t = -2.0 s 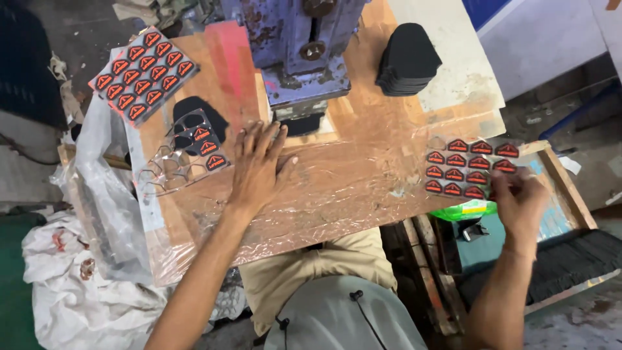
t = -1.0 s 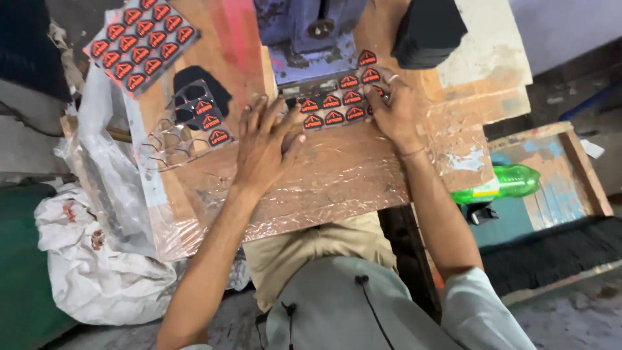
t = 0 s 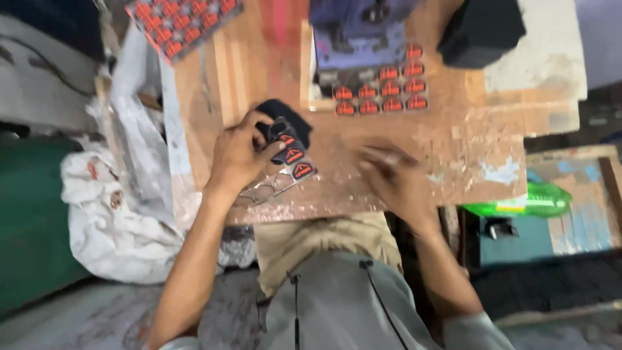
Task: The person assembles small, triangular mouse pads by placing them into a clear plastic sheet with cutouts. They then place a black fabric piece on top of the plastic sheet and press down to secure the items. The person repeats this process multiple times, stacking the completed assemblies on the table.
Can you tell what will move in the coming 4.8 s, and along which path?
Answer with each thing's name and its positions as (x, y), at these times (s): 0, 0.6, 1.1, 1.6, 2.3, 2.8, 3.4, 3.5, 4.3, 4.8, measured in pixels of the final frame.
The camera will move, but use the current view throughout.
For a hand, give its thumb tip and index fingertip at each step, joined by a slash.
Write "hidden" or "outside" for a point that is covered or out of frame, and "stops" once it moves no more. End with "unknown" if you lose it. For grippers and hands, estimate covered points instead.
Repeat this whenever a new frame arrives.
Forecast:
clear sheet with many orange logos: (380, 84) (380, 84) (380, 84) (380, 84) (287, 173) (211, 143) stops
nearly empty clear logo sheet: (269, 165) (279, 220) (411, 146) (428, 160) (454, 160) (454, 160) (454, 160) (454, 160) (314, 89) (312, 70)
black fabric piece: (284, 127) (286, 135) (197, 130) hidden hidden hidden hidden hidden hidden hidden
black fabric piece: (340, 87) (340, 87) (340, 87) (340, 87) (243, 150) (174, 121) stops
black fabric piece: hidden hidden hidden hidden (491, 29) (345, 106) (347, 87) stops
left hand: (282, 141)/(267, 132) (290, 121)/(267, 124) (240, 152)/(237, 140) (307, 91)/(287, 58) (252, 161)/(241, 137) (309, 133)/(294, 89) (334, 136)/(325, 96) (332, 134)/(323, 94) (328, 130)/(324, 100) (331, 126)/(326, 92)
right hand: (366, 165)/(365, 150) (312, 246)/(313, 234) (457, 118)/(457, 111) (482, 139)/(479, 129) (495, 71)/(503, 50) (345, 165)/(361, 118) (358, 141)/(369, 108) (396, 157)/(431, 134) (351, 102)/(347, 88) (360, 97)/(363, 89)

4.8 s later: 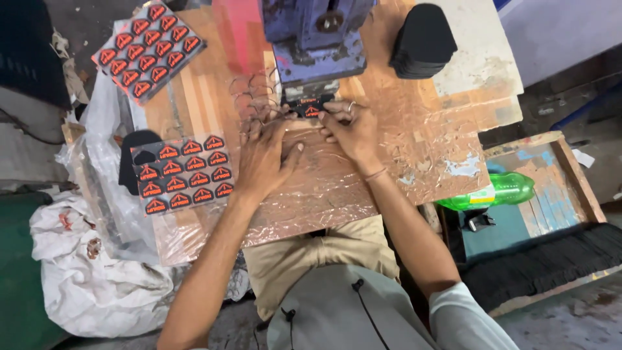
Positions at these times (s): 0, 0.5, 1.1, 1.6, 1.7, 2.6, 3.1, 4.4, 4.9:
clear sheet with many orange logos: (183, 175) (183, 175) (183, 175) (288, 205) (295, 181) (408, 133) (415, 141) (428, 143) (428, 143)
nearly empty clear logo sheet: (274, 97) (274, 102) (175, 169) stops
black fabric piece: (140, 161) (140, 161) (140, 161) (238, 191) (255, 166) (91, 182) hidden hidden hidden
left hand: (299, 146)/(290, 116) (305, 147)/(291, 112) (174, 154)/(138, 128) (256, 205)/(241, 178) (268, 179)/(254, 150) (88, 185)/(54, 184) (299, 140)/(268, 95) (303, 146)/(288, 109) (304, 144)/(293, 111)
right hand: (322, 117)/(324, 108) (322, 119)/(324, 110) (353, 165)/(353, 151) (315, 189)/(314, 163) (309, 188)/(306, 175) (441, 132)/(451, 116) (450, 132)/(460, 117) (323, 145)/(326, 105) (358, 148)/(382, 116)

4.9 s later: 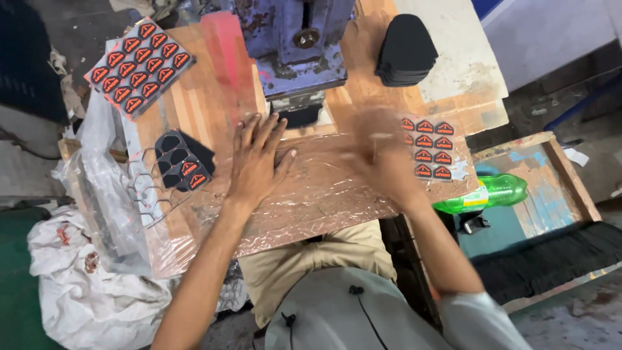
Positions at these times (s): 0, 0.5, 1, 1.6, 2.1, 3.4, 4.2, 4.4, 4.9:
clear sheet with many orange logos: (416, 149) (378, 145) (327, 96) (327, 99) (328, 95) (328, 95) (328, 95) (328, 95) (229, 184)
nearly empty clear logo sheet: (167, 179) (167, 179) (167, 179) (167, 179) (167, 179) (386, 178) (398, 151) (406, 156) (406, 156)
black fabric piece: (185, 160) (185, 160) (185, 160) (185, 160) (185, 160) (267, 181) hidden hidden hidden
black fabric piece: (298, 115) (298, 115) (298, 115) (298, 115) (298, 115) (298, 115) (298, 115) (297, 113) (182, 188)
left hand: (294, 152)/(282, 120) (291, 155)/(280, 123) (293, 153)/(280, 123) (294, 153)/(287, 124) (261, 153)/(256, 123) (294, 198)/(294, 179) (293, 118)/(276, 88) (306, 110)/(284, 77) (196, 200)/(183, 184)
right hand: (348, 155)/(370, 123) (409, 160)/(414, 152) (350, 95)/(349, 85) (351, 97)/(349, 89) (359, 113)/(363, 90) (390, 167)/(387, 171) (436, 135)/(433, 123) (440, 120)/(460, 95) (434, 53)/(438, 49)

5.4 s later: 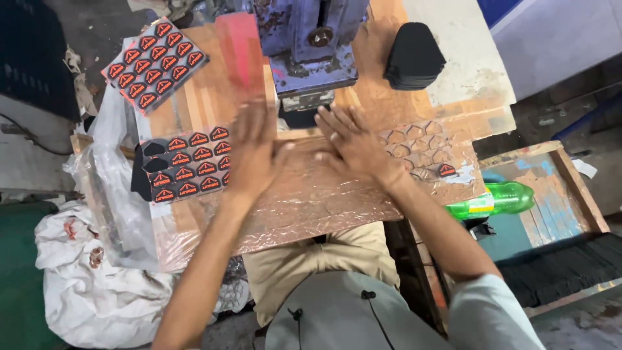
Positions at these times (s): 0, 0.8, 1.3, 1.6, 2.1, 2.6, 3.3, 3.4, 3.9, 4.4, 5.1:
clear sheet with many orange logos: (191, 165) (191, 165) (191, 165) (191, 165) (191, 165) (191, 165) (191, 165) (191, 165) (191, 165) (191, 165) (302, 177)
nearly empty clear logo sheet: (416, 152) (418, 149) (323, 140) (254, 114) (275, 87) (267, 85) stops
black fabric piece: (153, 170) (153, 170) (153, 170) (153, 170) (153, 170) (153, 170) (153, 170) (153, 170) (153, 170) (153, 170) (258, 176)
black fabric piece: (302, 118) (311, 106) stops
left hand: (293, 144)/(271, 104) (305, 146)/(294, 113) (306, 148)/(300, 116) (303, 145)/(298, 119) (309, 144)/(294, 110) (308, 142)/(291, 110) (308, 142)/(292, 108) (308, 141)/(291, 108) (309, 141)/(292, 109) (256, 146)/(232, 112) (272, 192)/(258, 164)
right hand: (317, 157)/(320, 116) (442, 167)/(485, 142) (348, 159)/(340, 138) (302, 120)/(296, 111) (322, 105)/(325, 110) (328, 117)/(338, 100) (322, 140)/(326, 104) (322, 140)/(327, 104) (323, 140)/(328, 105) (351, 162)/(353, 134) (314, 177)/(312, 156)

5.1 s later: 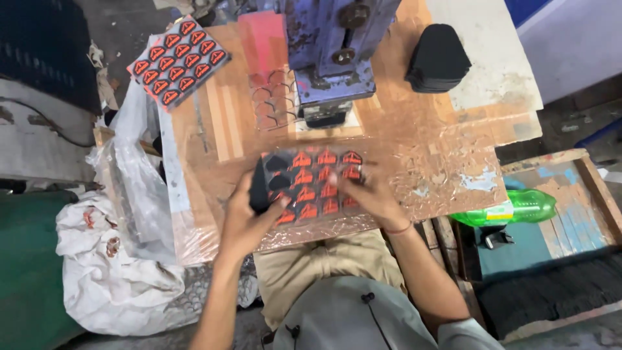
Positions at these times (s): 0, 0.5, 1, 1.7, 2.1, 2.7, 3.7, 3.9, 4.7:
clear sheet with many orange logos: (315, 186) (389, 187) (424, 150) (437, 162) (437, 162) (437, 162) (370, 147) (346, 124) (359, 84)
nearly empty clear logo sheet: (286, 98) (286, 98) (286, 98) (303, 133) (198, 159) (198, 166) stops
black fabric piece: (272, 184) (262, 177) (153, 143) hidden hidden hidden hidden hidden hidden
black fabric piece: (326, 118) (326, 118) (326, 118) (337, 140) (222, 154) stops
black fabric piece: hidden hidden hidden (444, 49) (409, 93) (323, 116) stops
left hand: (284, 199)/(273, 171) (273, 194)/(240, 151) (165, 158)/(121, 145) (307, 161)/(321, 140) (230, 189)/(207, 160) (314, 153)/(305, 119) (317, 151)/(316, 120) (312, 154)/(315, 119) (320, 149)/(311, 117)
right hand: (326, 186)/(325, 165) (414, 183)/(416, 185) (451, 140)/(457, 133) (453, 86)/(461, 56) (435, 139)/(435, 134) (338, 149)/(340, 115) (398, 170)/(393, 162) (374, 130)/(370, 116) (378, 89)/(378, 84)

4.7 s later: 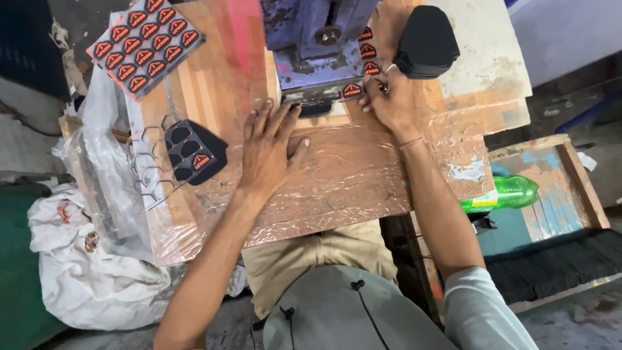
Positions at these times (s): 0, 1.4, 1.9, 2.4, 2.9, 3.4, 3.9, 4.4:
clear sheet with many orange logos: (345, 70) (343, 76) (343, 76) (343, 76) (343, 76) (343, 76) (268, 152) (187, 154)
nearly empty clear logo sheet: (172, 160) (245, 206) (240, 297) hidden hidden hidden hidden hidden
full clear sheet of orange logos: (145, 43) (145, 43) (145, 43) (145, 43) (259, 128) (429, 150) stops
black fabric piece: (196, 152) (268, 183) (276, 174) hidden hidden hidden hidden hidden
black fabric piece: (313, 106) (313, 106) (313, 106) (313, 106) (313, 106) (312, 106) (231, 170) (155, 174)
black fabric piece: hidden hidden hidden hidden hidden hidden (434, 43) (308, 116)
left hand: (305, 141)/(295, 107) (252, 155)/(257, 145) (296, 170)/(289, 154) (151, 106)/(112, 77) (259, 173)/(266, 161) (311, 103)/(292, 71) (237, 179)/(221, 147) (290, 149)/(269, 108)
right hand: (365, 75)/(365, 70) (279, 177)/(276, 170) (253, 305)/(256, 296) (367, 164)/(369, 155) (373, 172)/(371, 154) (450, 115)/(472, 83) (454, 64)/(457, 54) (316, 161)/(327, 116)

